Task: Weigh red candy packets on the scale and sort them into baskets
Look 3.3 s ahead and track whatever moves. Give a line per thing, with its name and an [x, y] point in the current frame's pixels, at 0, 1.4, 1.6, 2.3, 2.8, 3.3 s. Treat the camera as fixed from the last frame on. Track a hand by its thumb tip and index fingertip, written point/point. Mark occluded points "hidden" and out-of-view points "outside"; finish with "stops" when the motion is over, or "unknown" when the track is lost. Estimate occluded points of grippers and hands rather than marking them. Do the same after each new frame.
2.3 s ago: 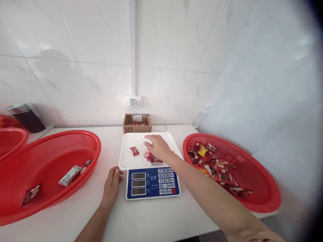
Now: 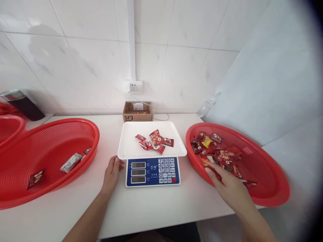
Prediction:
right hand: [208, 170]/[205, 164] [206, 158]/[202, 155] [208, 158]/[206, 160] [178, 149]/[173, 145] [178, 151]/[172, 143] [198, 164]/[193, 154]

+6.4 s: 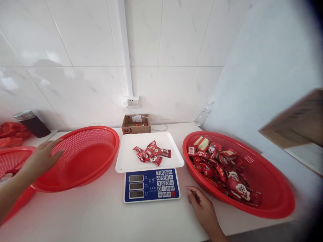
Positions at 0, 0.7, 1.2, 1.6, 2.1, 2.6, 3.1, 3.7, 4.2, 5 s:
small red candy packet: [138, 149] [125, 149] [93, 168] stops
small red and white candy packet: [145, 155] [145, 155] [145, 155] [143, 150] [127, 154] [102, 161] [102, 161] [102, 161] [102, 161] hidden
red candy packet with gold print: [151, 149] [151, 149] [151, 149] [151, 149] [151, 149] [151, 146] [151, 142] [119, 153] [87, 164] [87, 164]
dark red candy packet: [165, 153] [165, 153] [165, 153] [165, 153] [165, 153] [165, 154] [155, 143] hidden hidden hidden
red candy packet with white label: [156, 159] [156, 159] [156, 159] [156, 159] [156, 159] [156, 159] [156, 159] [156, 159] [157, 157] [107, 148]
right hand: [188, 192]/[186, 190] [189, 194]/[187, 190] [188, 193]/[186, 190] [188, 194]/[186, 191] [187, 193]/[185, 191] [188, 193]/[186, 191] [189, 193]/[186, 191] [188, 193]/[186, 191] [188, 194]/[186, 191] [213, 178]/[205, 170]

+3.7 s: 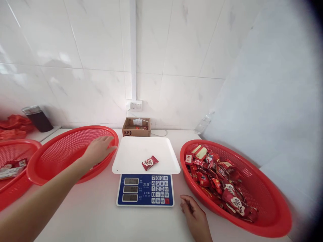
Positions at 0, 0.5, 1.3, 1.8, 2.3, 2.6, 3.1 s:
red candy packet with gold print: [116, 154] [84, 161] stops
red candy packet with white label: [150, 163] [154, 161] [106, 148] stops
dark red candy packet with cream picture: hidden hidden hidden hidden [193, 157] [149, 156] [139, 161]
small red square candy packet: hidden hidden hidden hidden [194, 147] [152, 145] [158, 156]
red and black candy packet: hidden hidden hidden [217, 170] [201, 143] [158, 139] [162, 145]
left hand: [116, 145]/[113, 139] [153, 164]/[158, 157] unknown
right hand: [182, 201]/[180, 199] [182, 202]/[180, 199] [207, 187]/[200, 178] [219, 176]/[210, 161] [197, 148]/[201, 136] [155, 145]/[159, 134] [160, 149]/[161, 140]

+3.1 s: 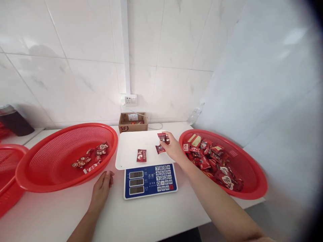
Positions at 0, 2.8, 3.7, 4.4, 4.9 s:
small red square candy packet: [160, 149] [168, 147] stops
dark red candy packet with white print: hidden hidden [161, 140] [163, 149] [163, 149]
right hand: [161, 141]/[162, 132] [208, 139]/[207, 136] [158, 137]/[157, 133] [173, 142]/[168, 137] [199, 141]/[198, 135]

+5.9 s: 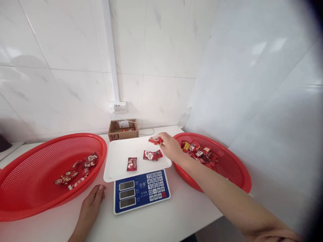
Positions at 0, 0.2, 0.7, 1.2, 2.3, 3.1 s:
dark red candy packet with white print: [149, 155] [149, 155] [144, 162] stops
bright red and white candy packet: [155, 140] [143, 156] [139, 155] stops
right hand: [161, 144]/[155, 139] [151, 159]/[144, 148] [149, 162]/[144, 158] [159, 159]/[147, 155] [192, 170]/[188, 165] [190, 164]/[186, 164]

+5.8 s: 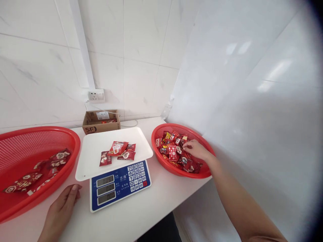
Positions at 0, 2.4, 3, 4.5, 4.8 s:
small orange-red candy packet: hidden hidden [178, 140] [117, 163] [117, 163]
left hand: [78, 187]/[79, 188] [77, 187]/[79, 188] [77, 187]/[80, 190] [37, 193]/[24, 187] [22, 190]/outside
right hand: [184, 149]/[182, 149] [184, 157]/[185, 155] [177, 144]/[175, 137] [157, 175]/[157, 183] [156, 176]/[155, 178]

